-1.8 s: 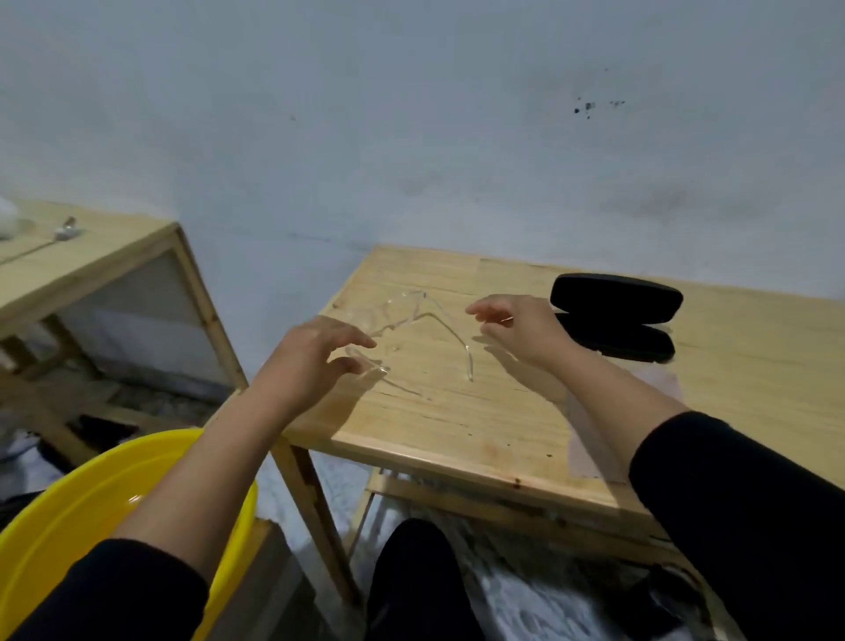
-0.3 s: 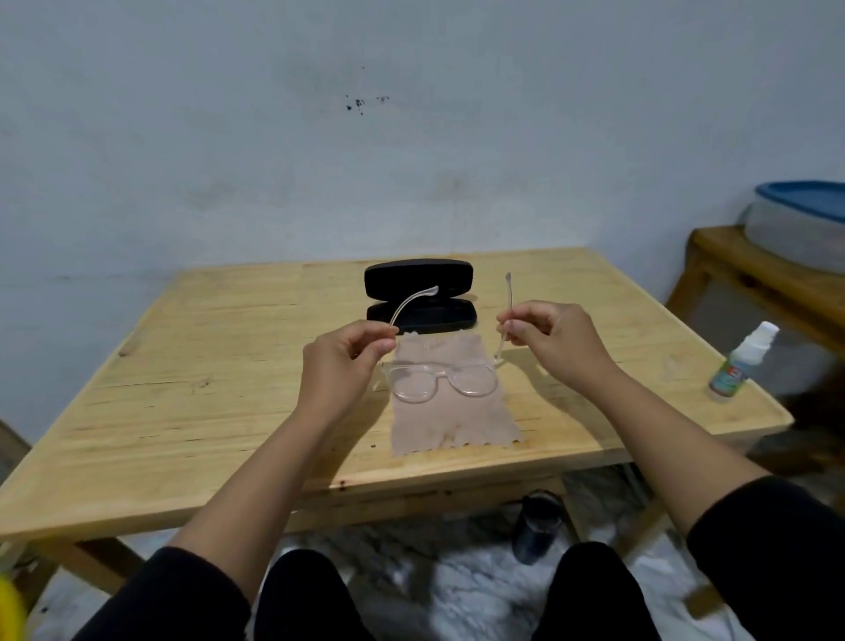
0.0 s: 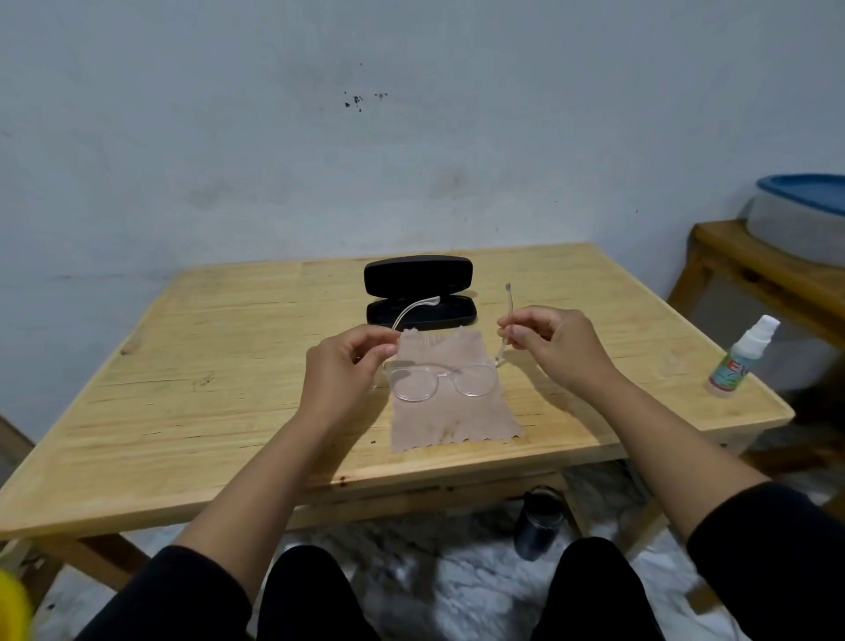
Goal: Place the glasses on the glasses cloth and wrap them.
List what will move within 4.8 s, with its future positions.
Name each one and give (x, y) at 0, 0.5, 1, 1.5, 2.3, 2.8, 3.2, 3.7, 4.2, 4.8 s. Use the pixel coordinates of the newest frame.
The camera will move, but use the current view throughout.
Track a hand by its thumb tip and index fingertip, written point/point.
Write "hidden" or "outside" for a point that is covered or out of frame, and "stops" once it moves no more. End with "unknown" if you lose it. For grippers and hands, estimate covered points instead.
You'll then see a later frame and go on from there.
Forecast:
pink glasses cloth: (449, 393) (449, 393) (445, 387) (439, 364) (443, 368) (443, 369) (441, 370) (444, 379) stops
left hand: (392, 344)/(402, 333) (383, 397)/(384, 374) (403, 423)/(406, 417) (394, 359)/(402, 366) (397, 324)/(397, 327) (399, 336)/(395, 341) (391, 327)/(396, 344) (375, 313)/(397, 335) (386, 352)/(391, 348) (414, 357)/(419, 346)
right hand: (508, 329)/(497, 321) (514, 399)/(509, 384) (494, 416)/(491, 416) (495, 355)/(490, 353) (483, 333)/(482, 327) (475, 335)/(476, 336) (473, 317)/(474, 342) (486, 321)/(481, 330) (488, 351)/(483, 346) (484, 351)/(479, 346)

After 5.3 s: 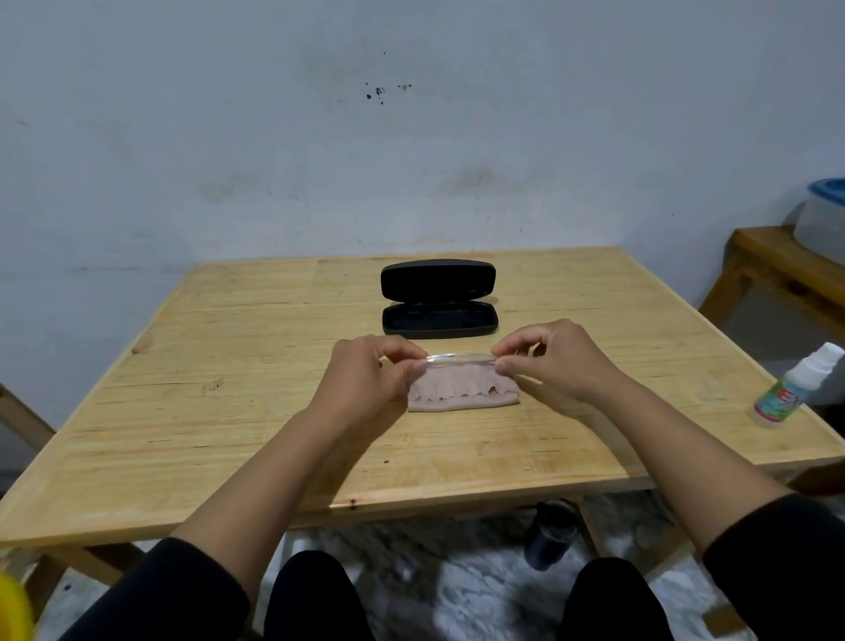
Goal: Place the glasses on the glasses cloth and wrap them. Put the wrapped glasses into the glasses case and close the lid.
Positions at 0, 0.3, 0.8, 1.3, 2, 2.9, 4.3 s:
clear-framed glasses: (459, 370) (448, 299) (442, 301) (441, 306) (439, 307) hidden hidden
pink glasses cloth: (461, 387) (448, 315) (444, 314) (442, 316) (440, 316) hidden hidden
black glasses case: (440, 299) (440, 299) (440, 299) (440, 299) (439, 302) (441, 310) (424, 255)
left hand: (422, 359)/(428, 355) (411, 291)/(418, 284) (408, 292)/(415, 286) (402, 297)/(397, 289) (409, 330)/(372, 292) (402, 325)/(385, 292) (391, 260)/(382, 240)
right hand: (495, 363)/(491, 354) (485, 297)/(482, 288) (472, 294)/(470, 288) (478, 290)/(479, 285) (489, 273)/(489, 274) (486, 314)/(495, 290) (457, 261)/(464, 240)

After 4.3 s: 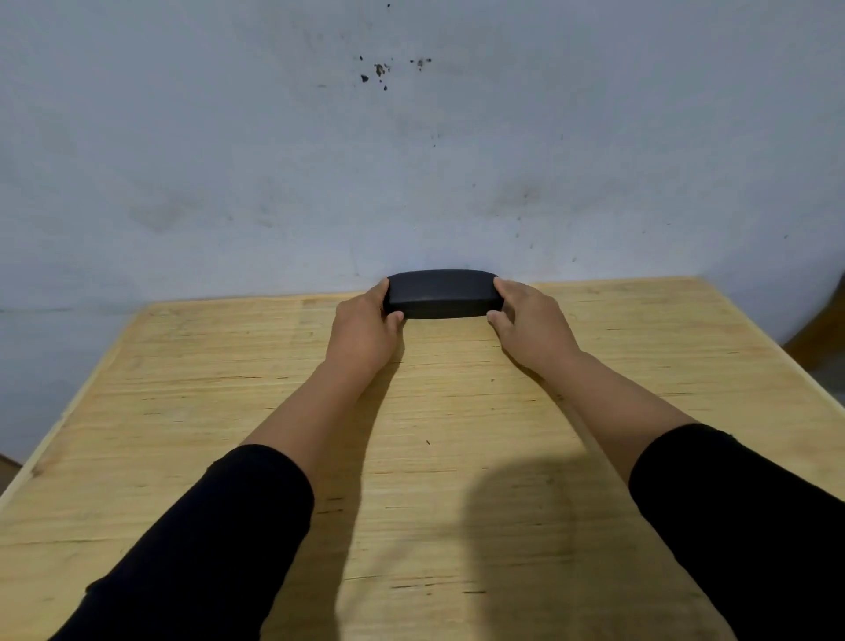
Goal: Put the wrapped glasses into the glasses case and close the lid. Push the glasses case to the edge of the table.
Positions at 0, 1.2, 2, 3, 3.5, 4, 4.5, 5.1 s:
left hand: (400, 308)/(387, 277) (711, 339)/(646, 278) outside/(816, 529) outside outside outside outside (693, 433)/(650, 389)
right hand: (491, 310)/(499, 276) outside outside outside outside outside outside outside

